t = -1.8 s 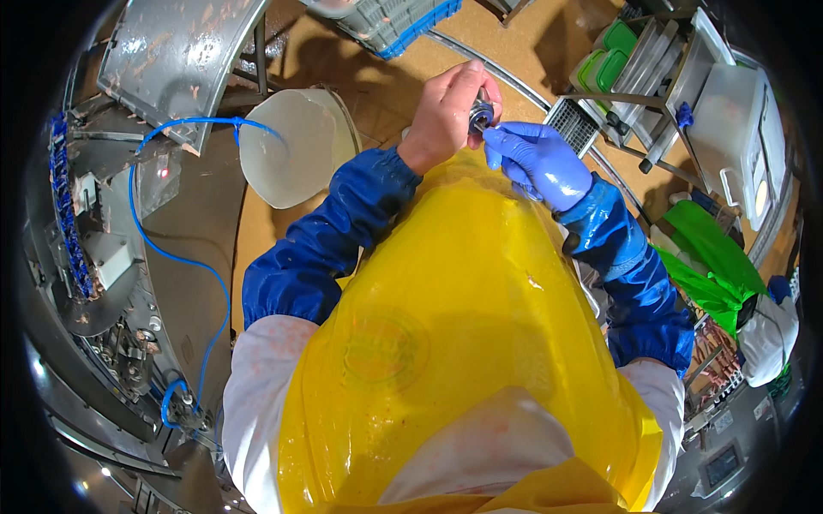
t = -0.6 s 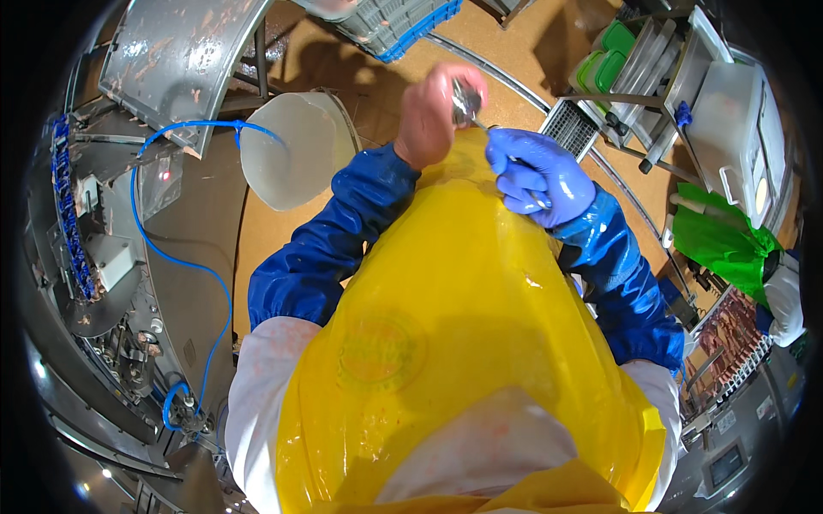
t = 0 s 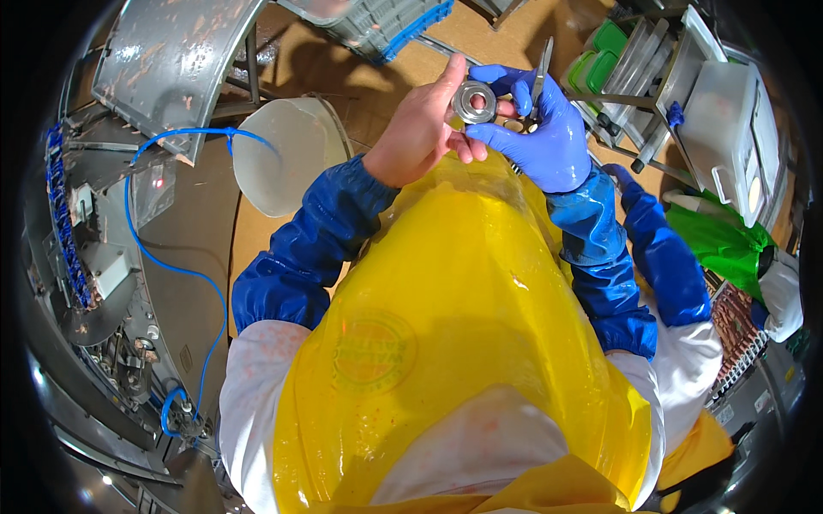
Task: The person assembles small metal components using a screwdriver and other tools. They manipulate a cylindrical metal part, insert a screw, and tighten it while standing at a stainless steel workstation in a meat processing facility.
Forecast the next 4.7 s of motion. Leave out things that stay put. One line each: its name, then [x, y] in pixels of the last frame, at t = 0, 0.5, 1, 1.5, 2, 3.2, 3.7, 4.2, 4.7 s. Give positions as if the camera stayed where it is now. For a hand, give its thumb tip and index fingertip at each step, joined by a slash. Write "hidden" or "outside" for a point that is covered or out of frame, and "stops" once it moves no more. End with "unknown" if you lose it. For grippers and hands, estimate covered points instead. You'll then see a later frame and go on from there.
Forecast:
round stainless steel part with center hole: [475, 103] [448, 94] [455, 102] [459, 106] [460, 108] [473, 119] [472, 125] [442, 148] [447, 154]
slim metal scissor-like tool: [539, 80] [525, 85] [523, 110] [535, 103] [544, 97] [545, 94] [546, 96] [496, 128] [470, 164]
left hand: [453, 61]/[499, 102] [454, 113]/[459, 104] [461, 116]/[468, 113] [457, 118]/[465, 118] [446, 113]/[472, 109] [447, 109]/[470, 110] [446, 107]/[482, 123] [412, 94]/[465, 134] [415, 106]/[455, 132]
right hand: [476, 125]/[492, 76] [455, 121]/[469, 71] [458, 131]/[475, 83] [459, 133]/[479, 89] [461, 131]/[495, 110] [476, 145]/[528, 125] [475, 148]/[523, 128] [496, 149]/[506, 140] [473, 180]/[495, 178]

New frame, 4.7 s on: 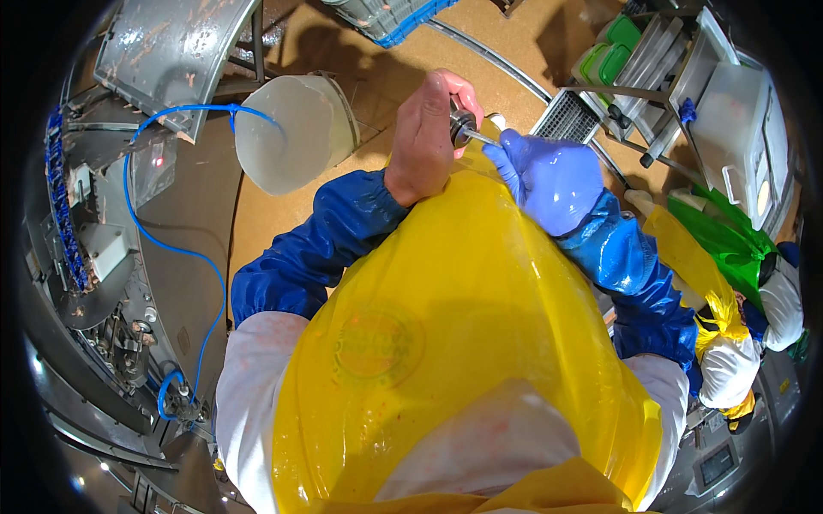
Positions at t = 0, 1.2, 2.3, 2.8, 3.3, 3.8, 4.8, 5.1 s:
round stainless steel part with center hole: [462, 126] [466, 92] hidden [303, 106] [388, 89] [401, 64] [439, 72] [433, 69]
slim metal scissor-like tool: [484, 139] [466, 99] hidden hidden [399, 76] [399, 49] [492, 44] [492, 38]
left hand: [430, 74]/[469, 104] [473, 103]/[480, 84] [495, 92]/[503, 89] [318, 98]/[322, 104] [351, 70]/[392, 71] [381, 83]/[421, 58] [414, 73]/[424, 61] [394, 72]/[435, 71]
right hand: [487, 155]/[509, 156] [480, 113]/[509, 160] [493, 128]/[502, 145] [544, 103]/[550, 129] [403, 112]/[394, 69] [399, 86]/[393, 37] [423, 102]/[443, 44] [417, 100]/[437, 40]

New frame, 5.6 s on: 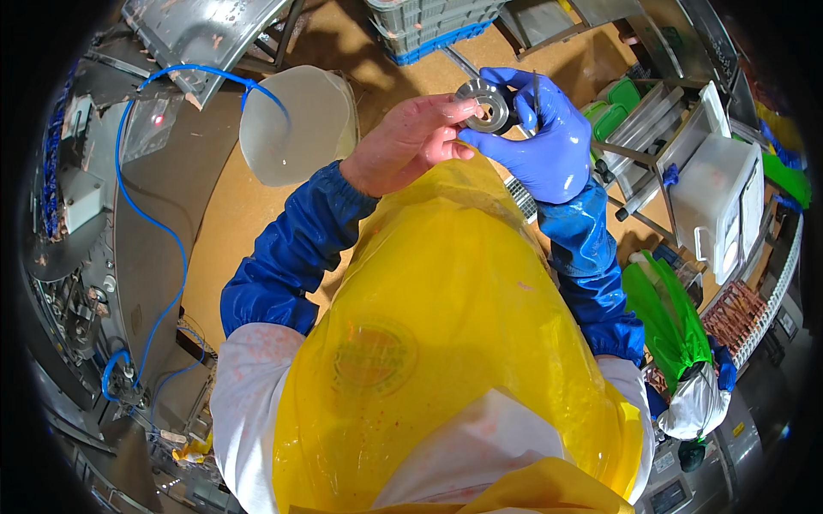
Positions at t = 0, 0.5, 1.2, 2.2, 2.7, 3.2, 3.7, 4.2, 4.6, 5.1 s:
round stainless steel part with center hole: [482, 107] [489, 113] [476, 142] [464, 196] [443, 138] [460, 129] [457, 131] [452, 140] [462, 146] [462, 136]
slim metal scissor-like tool: [536, 102] [542, 104] [513, 117] [478, 194] [477, 137] [464, 138] [459, 139] [466, 145] [465, 152] [465, 143]
left hand: [460, 101]/[487, 111] [477, 115]/[491, 116] [463, 91]/[501, 132] [482, 158]/[489, 209] [423, 110]/[454, 101] [445, 110]/[460, 108] [462, 125]/[467, 112] [454, 100]/[477, 135] [458, 119]/[469, 126] [450, 94]/[469, 115]
right hand: [472, 131]/[493, 77] [477, 143]/[495, 83] [475, 168]/[484, 113] [491, 196]/[497, 186] [485, 157]/[493, 161] [463, 152]/[478, 161] [466, 147]/[457, 170] [479, 163]/[483, 159] [466, 171]/[463, 163] [465, 161]/[464, 154]

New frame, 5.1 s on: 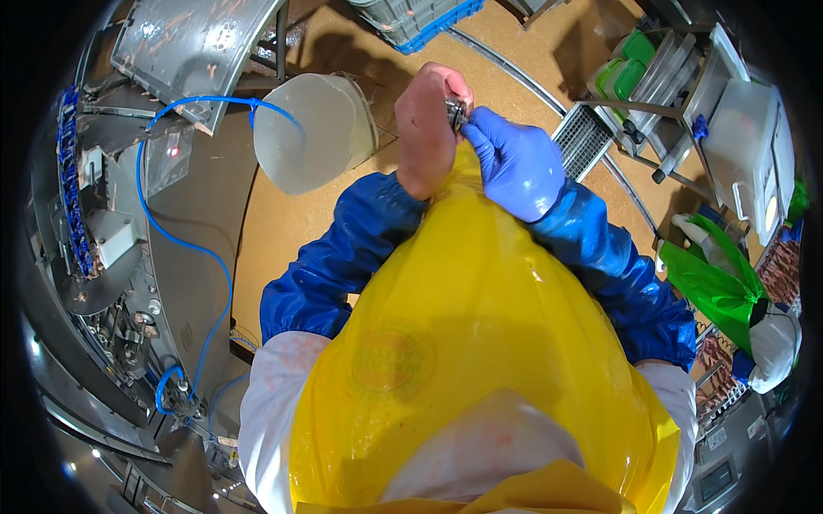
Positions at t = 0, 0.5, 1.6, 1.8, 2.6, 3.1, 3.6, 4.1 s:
round stainless steel part with center hole: [455, 113] [305, 132] [463, 79] [469, 74] [470, 76] [466, 84] [467, 93] [469, 80]
slim metal scissor-like tool: [463, 120] [529, 84] [521, 59] [540, 59] [537, 75] [536, 87] [533, 84] [551, 60]
left hand: [431, 72]/[459, 89] [314, 123]/[315, 127] [454, 86]/[461, 58] [453, 81]/[464, 54] [468, 85]/[483, 80] [470, 93]/[467, 66] [462, 93]/[455, 77] [459, 83]/[454, 62]
right hand: [466, 138]/[465, 132] [531, 97]/[526, 126] [447, 112]/[479, 57] [458, 106]/[518, 73] [469, 107]/[495, 61] [462, 114]/[465, 46] [465, 122]/[469, 58] [477, 114]/[515, 70]

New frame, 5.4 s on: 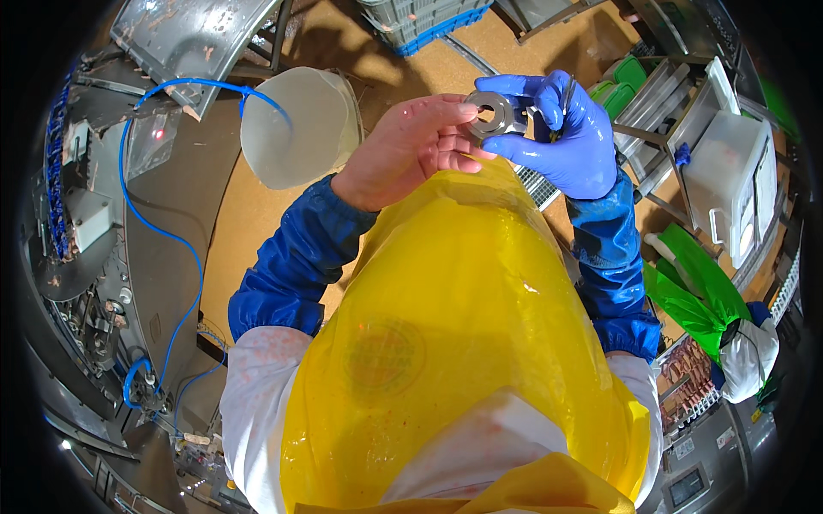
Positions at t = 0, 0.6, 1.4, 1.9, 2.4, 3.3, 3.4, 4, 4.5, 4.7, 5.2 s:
round stainless steel part with center hole: [491, 117] [484, 94] [469, 112] [465, 116] [478, 150] [557, 106] [559, 105] [558, 111] [543, 99] [505, 85] [504, 97]
slim metal scissor-like tool: [566, 102] [569, 93] [558, 109] [541, 119] [484, 143] [598, 97] [603, 95] [609, 115] [608, 131] [575, 137] [573, 123]
left hand: [462, 111]/[477, 108] [455, 94]/[491, 95] [445, 61]/[505, 100] [444, 70]/[495, 116] [478, 108]/[510, 152] [529, 142]/[540, 64] [530, 143]/[542, 64] [528, 157]/[537, 72] [521, 139]/[524, 85] [521, 131]/[520, 92] [495, 118]/[523, 107]
right hand: [490, 142]/[542, 123] [490, 126]/[555, 112] [510, 98]/[524, 84] [544, 115]/[542, 111] [507, 149]/[508, 137] [579, 135]/[538, 119] [577, 136]/[540, 116] [575, 144]/[546, 106] [538, 142]/[550, 94] [513, 137]/[537, 92] [494, 135]/[517, 71]

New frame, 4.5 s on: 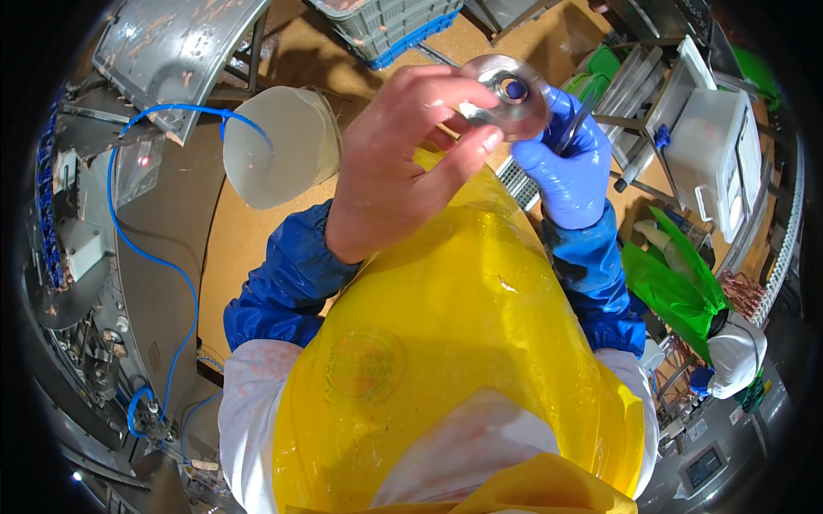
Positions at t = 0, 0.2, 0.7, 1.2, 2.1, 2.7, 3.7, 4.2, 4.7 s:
round stainless steel part with center hole: [505, 98] [467, 88] [467, 101] [470, 101] [476, 105] [461, 113] [448, 165] [446, 166] [440, 173]
slim metal scissor-like tool: [576, 122] [543, 131] [539, 118] [538, 122] [545, 122] [515, 121] [464, 167] [475, 132] [449, 160]
left hand: [486, 140]/[483, 85] [486, 132]/[482, 94] [460, 123]/[487, 108] [456, 125]/[477, 107] [445, 126]/[468, 116] [466, 127]/[457, 107] [438, 118]/[477, 166] [431, 117]/[475, 149] [454, 136]/[474, 179]
right hand: [506, 142]/[515, 92] [481, 139]/[500, 91] [461, 140]/[478, 73] [467, 141]/[486, 74] [464, 139]/[495, 85] [457, 140]/[480, 91] [474, 183]/[473, 176] [489, 148]/[492, 143] [500, 171]/[463, 154]

